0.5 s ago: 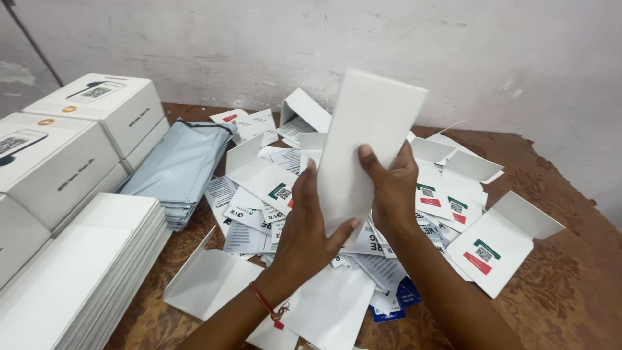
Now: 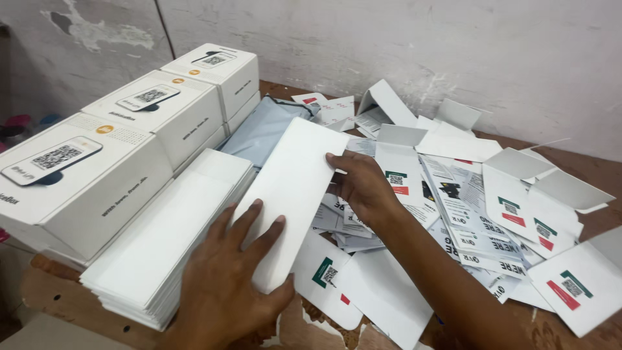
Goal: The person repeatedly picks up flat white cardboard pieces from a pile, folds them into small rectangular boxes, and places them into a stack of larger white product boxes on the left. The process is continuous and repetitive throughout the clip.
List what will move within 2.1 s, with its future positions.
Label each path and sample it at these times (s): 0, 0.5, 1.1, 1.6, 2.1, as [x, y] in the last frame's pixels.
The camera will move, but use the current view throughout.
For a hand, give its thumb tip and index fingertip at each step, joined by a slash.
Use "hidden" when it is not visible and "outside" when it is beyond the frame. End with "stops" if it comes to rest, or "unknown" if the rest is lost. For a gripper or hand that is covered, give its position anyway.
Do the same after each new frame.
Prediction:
bundle of flat white cardboard sleeves: [287, 199] [195, 213] [173, 221] [169, 223] [195, 194]
left hand: [288, 281]/[281, 221] [187, 283]/[186, 231] [193, 287]/[192, 266] [165, 299]/[172, 273] unknown
right hand: [328, 155]/[321, 154] [244, 169]/[248, 158] [236, 175]/[240, 157] [239, 177]/[241, 160] [464, 198]/[473, 191]

